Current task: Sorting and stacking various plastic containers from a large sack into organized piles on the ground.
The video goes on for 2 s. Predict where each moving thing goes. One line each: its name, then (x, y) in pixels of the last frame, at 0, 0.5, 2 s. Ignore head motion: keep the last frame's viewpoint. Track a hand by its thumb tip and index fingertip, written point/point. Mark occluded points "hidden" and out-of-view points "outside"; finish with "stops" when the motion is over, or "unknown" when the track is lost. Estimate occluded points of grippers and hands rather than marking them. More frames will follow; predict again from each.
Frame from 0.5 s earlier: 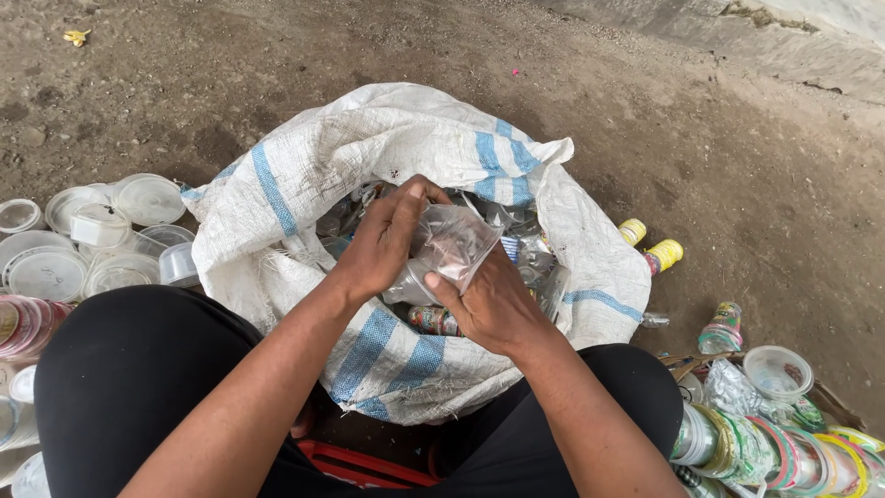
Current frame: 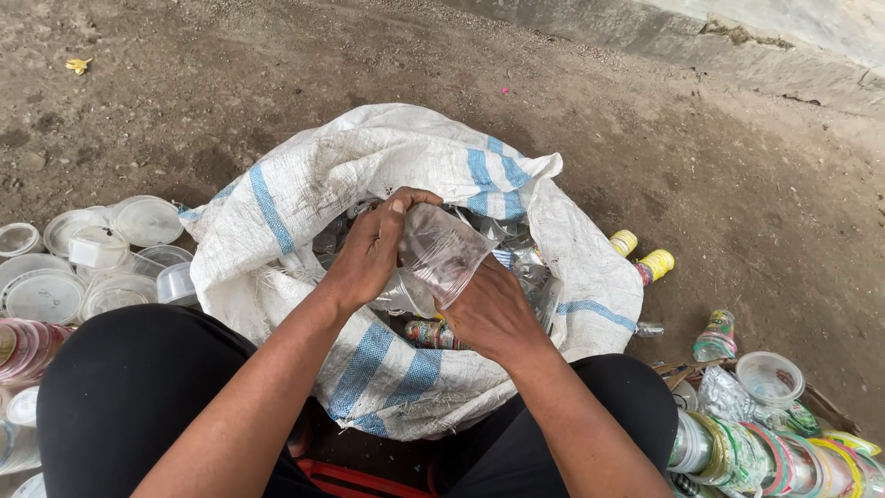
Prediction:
clear plastic cup: (442, 252) (445, 246) (426, 232)
left hand: (402, 205)/(438, 210) (398, 195)/(438, 205) (365, 192)/(406, 211)
right hand: (457, 294)/(436, 268) (456, 252)/(496, 232) (465, 274)/(457, 243)

